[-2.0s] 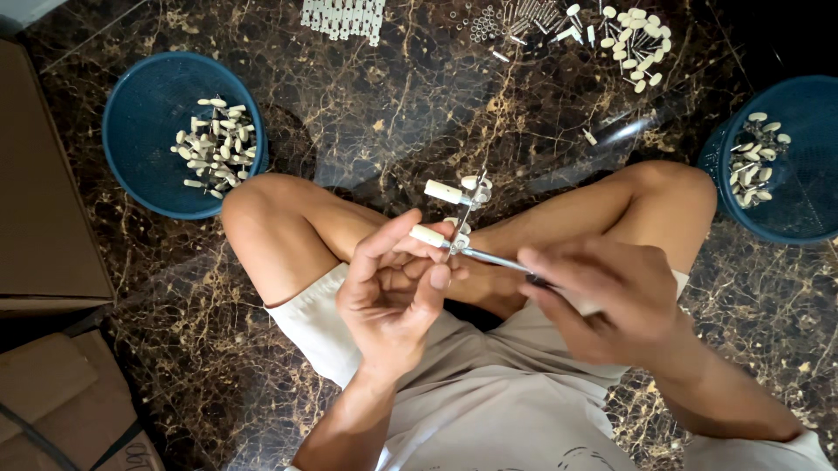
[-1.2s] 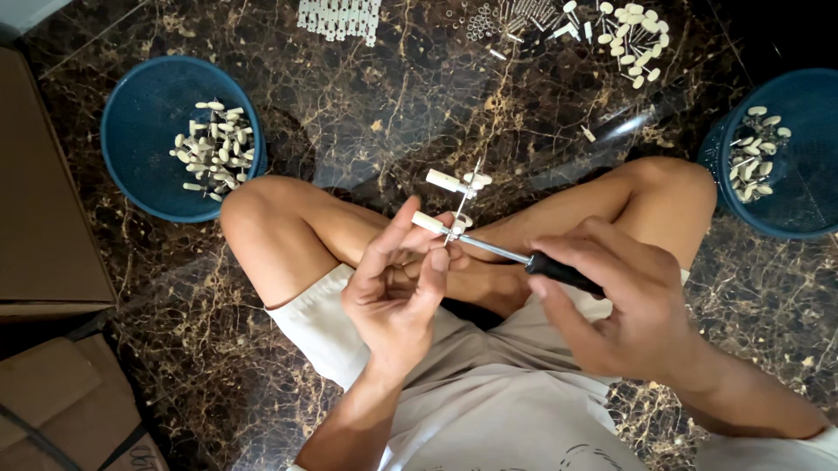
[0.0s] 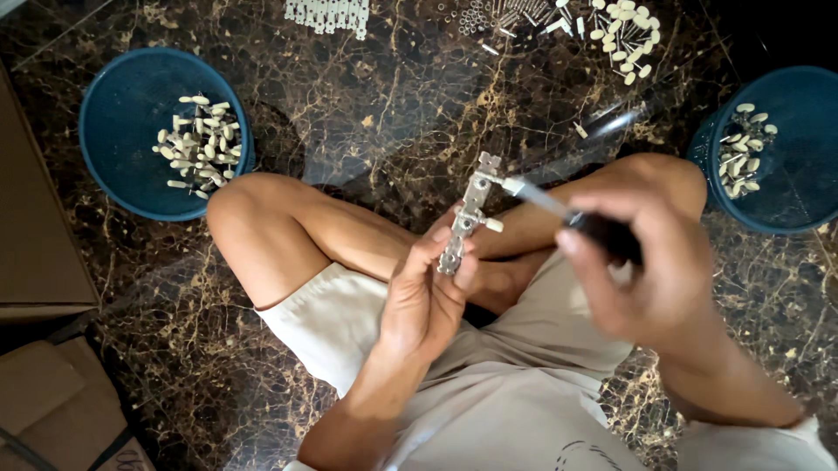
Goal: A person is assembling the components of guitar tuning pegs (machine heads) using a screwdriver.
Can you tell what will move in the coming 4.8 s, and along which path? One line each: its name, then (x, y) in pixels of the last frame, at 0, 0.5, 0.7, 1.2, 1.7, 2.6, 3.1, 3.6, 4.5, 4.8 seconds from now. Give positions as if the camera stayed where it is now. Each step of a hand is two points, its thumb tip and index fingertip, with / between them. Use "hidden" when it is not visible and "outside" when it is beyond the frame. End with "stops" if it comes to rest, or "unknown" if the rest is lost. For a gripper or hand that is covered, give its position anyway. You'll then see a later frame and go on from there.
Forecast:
metal tuning machine plate with cream pegs: (469, 215) (492, 233) (493, 232) (491, 225) (486, 223) (455, 214) (455, 215) (445, 211) (473, 217) (477, 216)
black-handled screwdriver: (576, 220) (547, 174) (549, 176) (539, 192) (537, 191) (529, 296) (520, 290) (515, 278) (529, 263) (532, 263)
left hand: (444, 235)/(457, 206) (469, 253)/(480, 219) (471, 253)/(477, 217) (479, 259)/(477, 221) (475, 260)/(474, 218) (456, 246)/(430, 204) (454, 246)/(428, 204) (442, 243)/(407, 202) (450, 233)/(421, 200) (459, 235)/(426, 201)
right hand: (569, 242)/(574, 214) (505, 208)/(514, 170) (506, 208)/(515, 170) (500, 220)/(508, 185) (498, 217)/(508, 179) (535, 325)/(537, 292) (524, 312)/(527, 289) (520, 304)/(520, 274) (519, 276)/(517, 249) (528, 278)/(527, 251)

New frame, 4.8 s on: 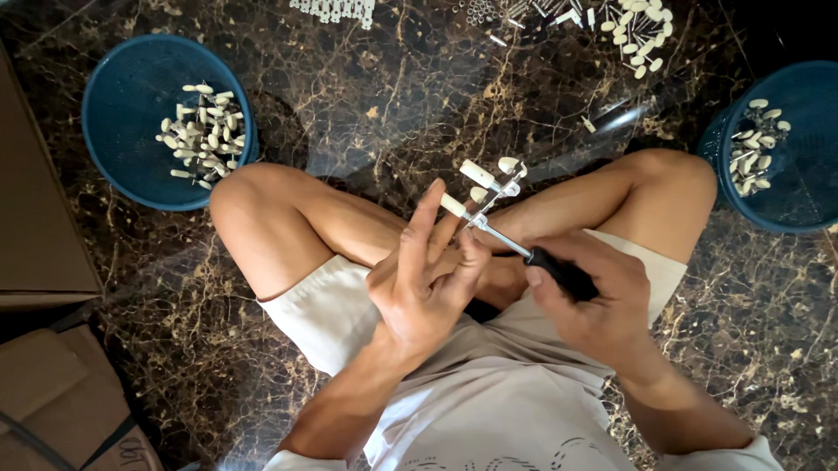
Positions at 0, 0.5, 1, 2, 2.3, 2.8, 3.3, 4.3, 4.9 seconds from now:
metal tuning machine plate with cream pegs: (482, 209) (483, 205) (481, 195) (461, 210) (461, 206) (460, 209) (508, 215) (535, 209) (545, 218)
black-handled screwdriver: (537, 258) (538, 254) (537, 248) (533, 255) (490, 243) (556, 244) (688, 254) (557, 258) (584, 300)
left hand: (463, 229)/(430, 193) (465, 225)/(431, 188) (468, 224)/(444, 181) (422, 205)/(446, 216) (425, 195)/(449, 205) (445, 188)/(487, 263) (497, 215)/(492, 246) (516, 198)/(515, 231) (511, 201)/(529, 240)
right hand: (532, 273)/(532, 246) (524, 270)/(546, 244) (525, 262)/(521, 238) (529, 266)/(498, 237) (513, 275)/(503, 241) (533, 271)/(578, 219) (620, 313)/(672, 309) (641, 456)/(719, 381) (597, 445)/(698, 456)

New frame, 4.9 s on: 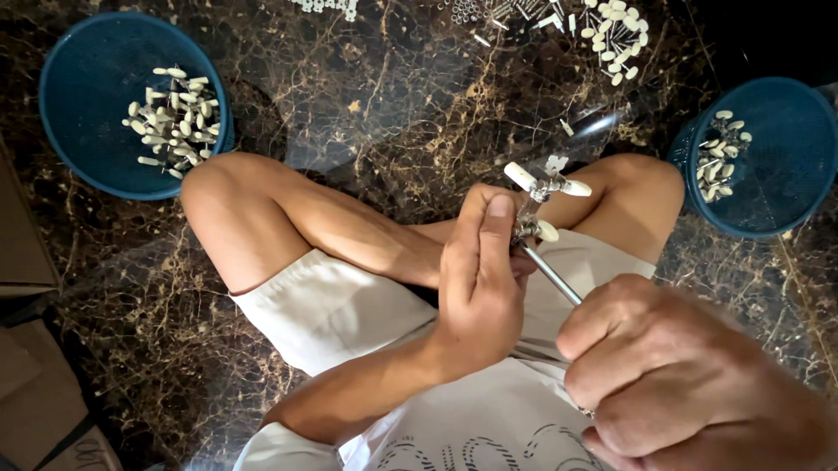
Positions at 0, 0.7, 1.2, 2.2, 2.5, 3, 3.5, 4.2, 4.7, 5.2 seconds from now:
metal tuning machine plate with cream pegs: (530, 213) (522, 214) (515, 206) (531, 270) (543, 302) outside outside outside outside (636, 284)
black-handled screwdriver: (568, 293) (570, 303) (547, 282) (657, 311) (679, 351) outside outside hidden outside (721, 349)
left hand: (497, 196)/(514, 236) (486, 206)/(512, 236) (485, 195)/(504, 227) (533, 321)/(539, 271) (543, 346)/(558, 311) outside outside outside outside/(618, 441) (662, 215)/(592, 293)
right hand: (579, 434)/(674, 445) (566, 413)/(704, 443) (543, 372)/(602, 428) (565, 273)/(588, 276) (599, 312)/(600, 319) outside unknown

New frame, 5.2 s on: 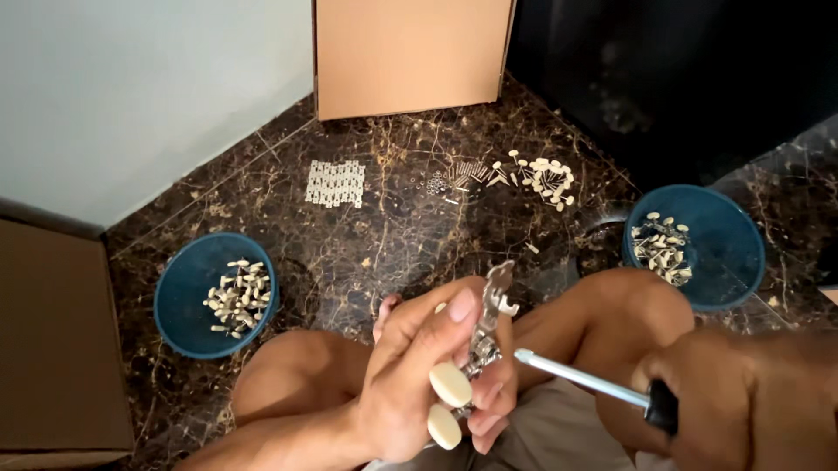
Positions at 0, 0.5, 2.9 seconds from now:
metal tuning machine plate with cream pegs: (482, 347) (491, 349) (519, 317)
black-handled screwdriver: (655, 404) (629, 398) (764, 328)
left hand: (474, 306)/(469, 358) (487, 301)/(495, 350) (500, 330)/(519, 319)
right hand: (606, 408)/(590, 379) (742, 461)/(760, 433) outside

